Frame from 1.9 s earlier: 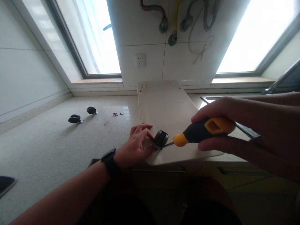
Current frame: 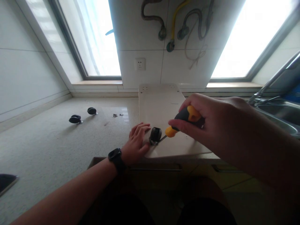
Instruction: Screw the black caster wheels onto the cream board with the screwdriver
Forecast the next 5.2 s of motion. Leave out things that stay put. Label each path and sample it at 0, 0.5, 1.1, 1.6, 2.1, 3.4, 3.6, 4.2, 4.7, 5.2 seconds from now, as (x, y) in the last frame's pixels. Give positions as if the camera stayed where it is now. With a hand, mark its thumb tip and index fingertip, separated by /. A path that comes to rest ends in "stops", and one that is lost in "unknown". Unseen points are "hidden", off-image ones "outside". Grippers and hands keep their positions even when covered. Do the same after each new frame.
yellow and black screwdriver: (181, 121) (180, 122) (183, 122) (183, 122) (185, 123) (179, 129) (182, 124) (225, 114) (171, 139) (169, 141)
black caster wheel: (155, 136) (157, 135) (156, 135) (157, 136) (157, 136) (157, 136) (156, 136) (158, 137) (158, 142) (159, 139)
left hand: (149, 144)/(152, 130) (149, 144)/(152, 131) (149, 144)/(152, 131) (149, 144)/(153, 131) (149, 144)/(153, 131) (150, 144)/(154, 131) (149, 144)/(153, 131) (150, 143)/(153, 132) (152, 143)/(153, 131) (137, 129)/(141, 123)
right hand: (171, 124)/(187, 120) (176, 127)/(178, 117) (184, 127)/(175, 109) (179, 126)/(183, 114) (186, 126)/(179, 104) (180, 133)/(177, 123) (176, 131)/(185, 118) (216, 105)/(219, 93) (163, 150)/(160, 138) (160, 145)/(160, 140)

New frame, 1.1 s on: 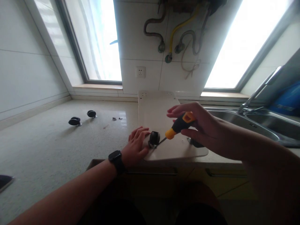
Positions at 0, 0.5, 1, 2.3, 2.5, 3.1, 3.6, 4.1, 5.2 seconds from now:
yellow and black screwdriver: (178, 126) (178, 126) (180, 127) (175, 132) (178, 128) (211, 120) (167, 142) stops
left hand: (147, 147)/(151, 135) (147, 147)/(151, 135) (147, 147)/(151, 135) (148, 147)/(152, 135) (147, 147)/(152, 135) (148, 146)/(152, 135) (150, 146)/(151, 135) (136, 133)/(141, 126) (113, 119)/(112, 117)
right hand: (179, 130)/(172, 114) (175, 129)/(178, 119) (181, 129)/(176, 111) (176, 135)/(173, 127) (173, 133)/(180, 123) (204, 113)/(206, 103) (160, 152)/(158, 141) (157, 148)/(158, 143) (157, 146)/(154, 141)

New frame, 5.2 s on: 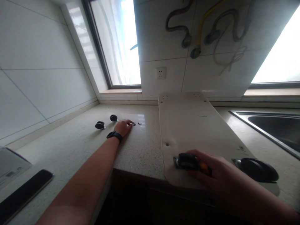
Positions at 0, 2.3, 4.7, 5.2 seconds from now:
yellow and black screwdriver: (203, 167) outside hidden hidden
left hand: (133, 125)/(132, 122) (175, 162)/(174, 165) (173, 182)/(174, 169) (176, 192)/(175, 173)
right hand: (188, 170)/(182, 159) outside unknown

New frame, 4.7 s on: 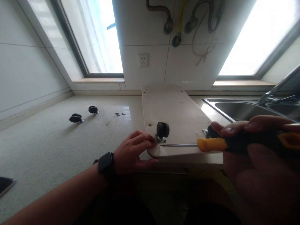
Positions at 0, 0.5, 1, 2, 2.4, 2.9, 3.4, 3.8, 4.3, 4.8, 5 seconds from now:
yellow and black screwdriver: hidden hidden hidden (170, 120) (173, 122) (172, 127) (176, 127) (179, 127) (178, 123) (181, 131) (183, 128)
black caster wheel: (163, 131) (163, 131) (163, 131) (163, 131) (163, 131) (168, 142) (171, 150) stops
left hand: (155, 160)/(156, 149) (157, 167)/(156, 153) (156, 168)/(156, 153) (156, 168)/(157, 153) (157, 170)/(157, 153) (165, 145)/(162, 136) (169, 141)/(169, 138) (177, 147)/(173, 140) (174, 144)/(174, 140) (173, 145)/(170, 142) (171, 144)/(172, 141)

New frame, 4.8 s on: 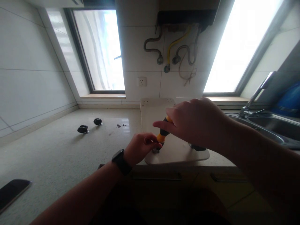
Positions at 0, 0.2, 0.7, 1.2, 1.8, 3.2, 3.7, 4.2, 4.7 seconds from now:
right hand: (155, 124)/(175, 122) (166, 131)/(157, 127) (155, 121)/(176, 125) (157, 130)/(173, 126) (168, 129)/(163, 129) (162, 130)/(167, 127) (166, 132)/(161, 132) (163, 131)/(172, 129) (161, 133)/(169, 128)

